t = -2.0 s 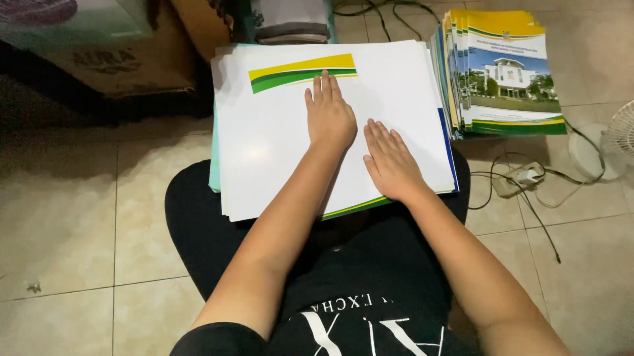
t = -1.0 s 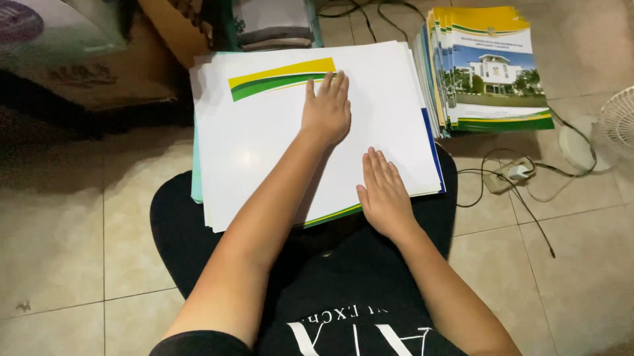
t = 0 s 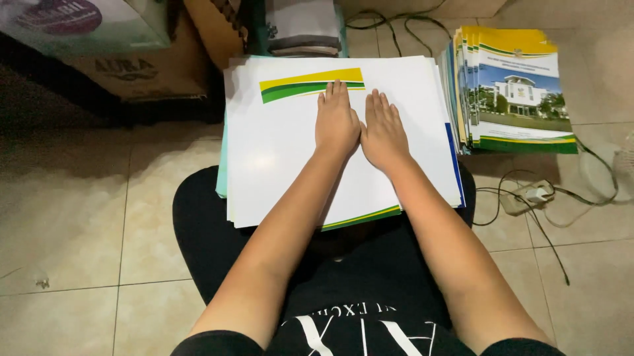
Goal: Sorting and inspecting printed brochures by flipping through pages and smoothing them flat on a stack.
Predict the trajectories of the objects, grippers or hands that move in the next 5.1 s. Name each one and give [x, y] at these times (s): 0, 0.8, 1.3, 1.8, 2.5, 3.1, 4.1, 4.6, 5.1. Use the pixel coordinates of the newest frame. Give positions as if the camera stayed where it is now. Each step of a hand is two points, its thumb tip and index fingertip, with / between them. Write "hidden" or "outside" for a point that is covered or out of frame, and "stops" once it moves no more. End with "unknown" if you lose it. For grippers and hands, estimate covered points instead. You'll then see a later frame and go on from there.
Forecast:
left hand: [348, 107]/[343, 84] [350, 111]/[345, 89] [367, 117]/[363, 93] [362, 99]/[362, 77] [345, 104]/[341, 81] [348, 106]/[343, 82] [352, 86]/[350, 63] [344, 90]/[341, 66] [341, 95]/[336, 72]
right hand: [361, 121]/[370, 98] [352, 88]/[362, 67] [373, 166]/[380, 140] [375, 153]/[382, 128] [359, 114]/[366, 91] [349, 91]/[359, 68] [371, 148]/[382, 123] [361, 113]/[362, 87] [362, 124]/[369, 100]

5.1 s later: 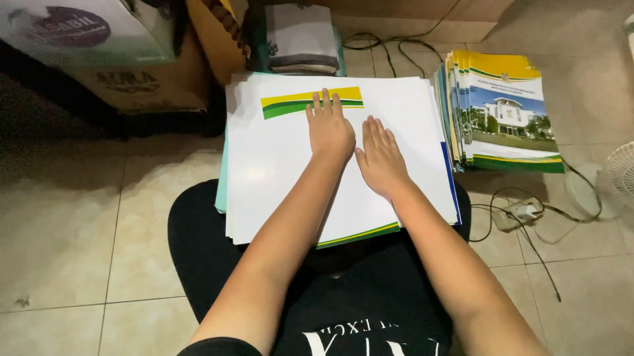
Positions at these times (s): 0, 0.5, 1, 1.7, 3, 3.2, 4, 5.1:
yellow, green and white brochure: [327, 164] [325, 166] [324, 166] [327, 161] [385, 99] [363, 159] [532, 97] [504, 112]
left hand: [339, 118]/[334, 96] [340, 117]/[332, 96] [358, 106]/[356, 87] [356, 117]/[352, 96] [375, 205]/[374, 173] [353, 192]/[345, 184] [370, 170]/[373, 166] [272, 185]/[232, 170]
right hand: [359, 147]/[366, 123] [355, 124]/[364, 103] [372, 196]/[382, 169] [366, 145]/[373, 123] [409, 202]/[407, 207] [390, 235]/[396, 244] [525, 157]/[530, 154] [433, 197]/[451, 187]

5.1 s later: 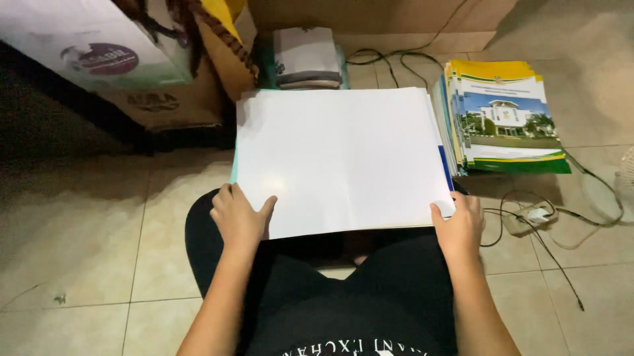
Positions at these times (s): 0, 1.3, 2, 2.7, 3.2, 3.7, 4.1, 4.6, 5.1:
yellow, green and white brochure: [344, 161] [326, 172] [325, 169] [326, 173] stops
left hand: [274, 198]/[237, 185] [277, 200]/[275, 196] [349, 150]/[346, 131] [346, 137]/[350, 118] [345, 138]/[348, 117] [339, 137]/[340, 113] [341, 138]/[338, 115] [345, 138]/[338, 115] [339, 140]/[338, 117]
right hand: [434, 207]/[452, 197] [398, 230]/[376, 210] [360, 198]/[374, 173] [359, 170]/[368, 147] [352, 134]/[355, 112] [361, 167]/[368, 143] [349, 143]/[355, 119] [348, 136]/[355, 113] [358, 177]/[368, 152]

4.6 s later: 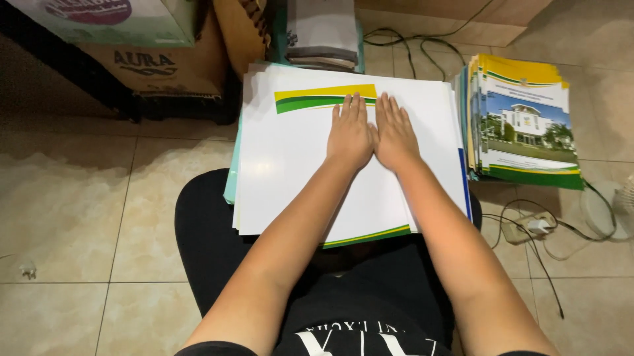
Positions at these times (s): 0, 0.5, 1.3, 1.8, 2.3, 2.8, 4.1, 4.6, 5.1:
right hand: [371, 125]/[380, 101] [378, 172]/[390, 146] [371, 129]/[379, 104] [372, 136]/[381, 112] [374, 136]/[381, 113] [376, 143]/[381, 119] [374, 141]/[382, 117] [373, 132]/[383, 111] [370, 125]/[381, 103]

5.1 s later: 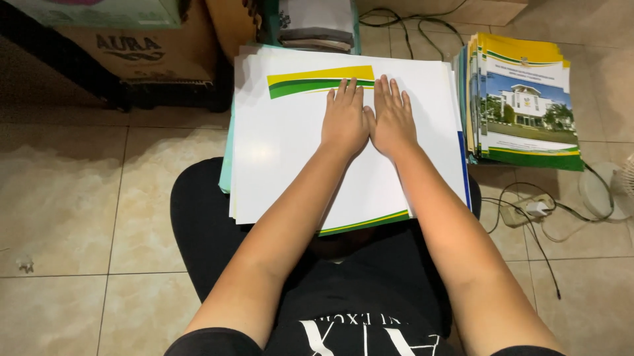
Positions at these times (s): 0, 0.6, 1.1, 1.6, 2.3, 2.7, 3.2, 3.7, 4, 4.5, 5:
left hand: [362, 108]/[360, 90] [364, 106]/[361, 89] [360, 106]/[359, 91] [362, 103]/[359, 91] [360, 109]/[358, 90] [357, 111]/[359, 90] [358, 113]/[359, 91] [358, 112]/[361, 93] [357, 111]/[362, 93] [366, 112]/[366, 89] [374, 87]/[372, 66]
right hand: [366, 108]/[378, 84] [367, 105]/[375, 81] [363, 99]/[371, 74] [363, 102]/[371, 78] [364, 108]/[373, 87] [367, 115]/[375, 92] [368, 115]/[375, 93] [367, 112]/[375, 91] [367, 113]/[375, 92] [371, 127]/[376, 104] [380, 164]/[389, 139]

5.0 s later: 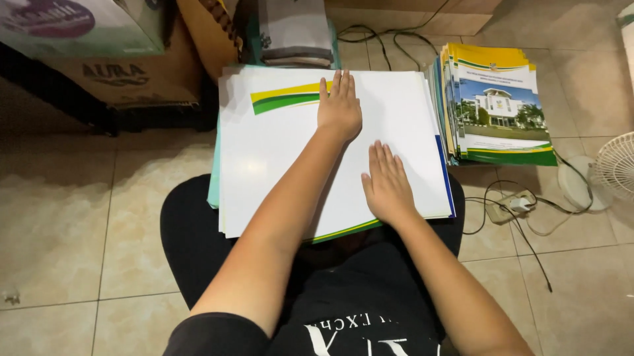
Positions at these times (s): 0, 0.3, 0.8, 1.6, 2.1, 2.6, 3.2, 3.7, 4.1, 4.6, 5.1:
yellow, green and white brochure: [318, 159] [321, 163] [320, 158] [324, 165] [320, 156] [315, 161] [322, 164] [316, 160] [321, 153] [372, 118] [356, 152]
left hand: [353, 100]/[349, 80] [343, 120]/[344, 99] [354, 122]/[352, 102] [343, 123]/[336, 99] [350, 123]/[348, 101] [347, 103]/[342, 76] [345, 111]/[341, 91] [361, 97]/[356, 76] [366, 149]/[367, 122] [344, 178]/[361, 157] [342, 180]/[325, 169]
right hand: [364, 173]/[372, 148] [351, 115]/[356, 92] [357, 142]/[359, 119] [355, 123]/[360, 96] [355, 152]/[363, 128] [364, 175]/[377, 145] [356, 146]/[364, 123] [370, 195]/[381, 167] [370, 191]/[382, 166] [417, 159]/[413, 153] [374, 224]/[378, 222]

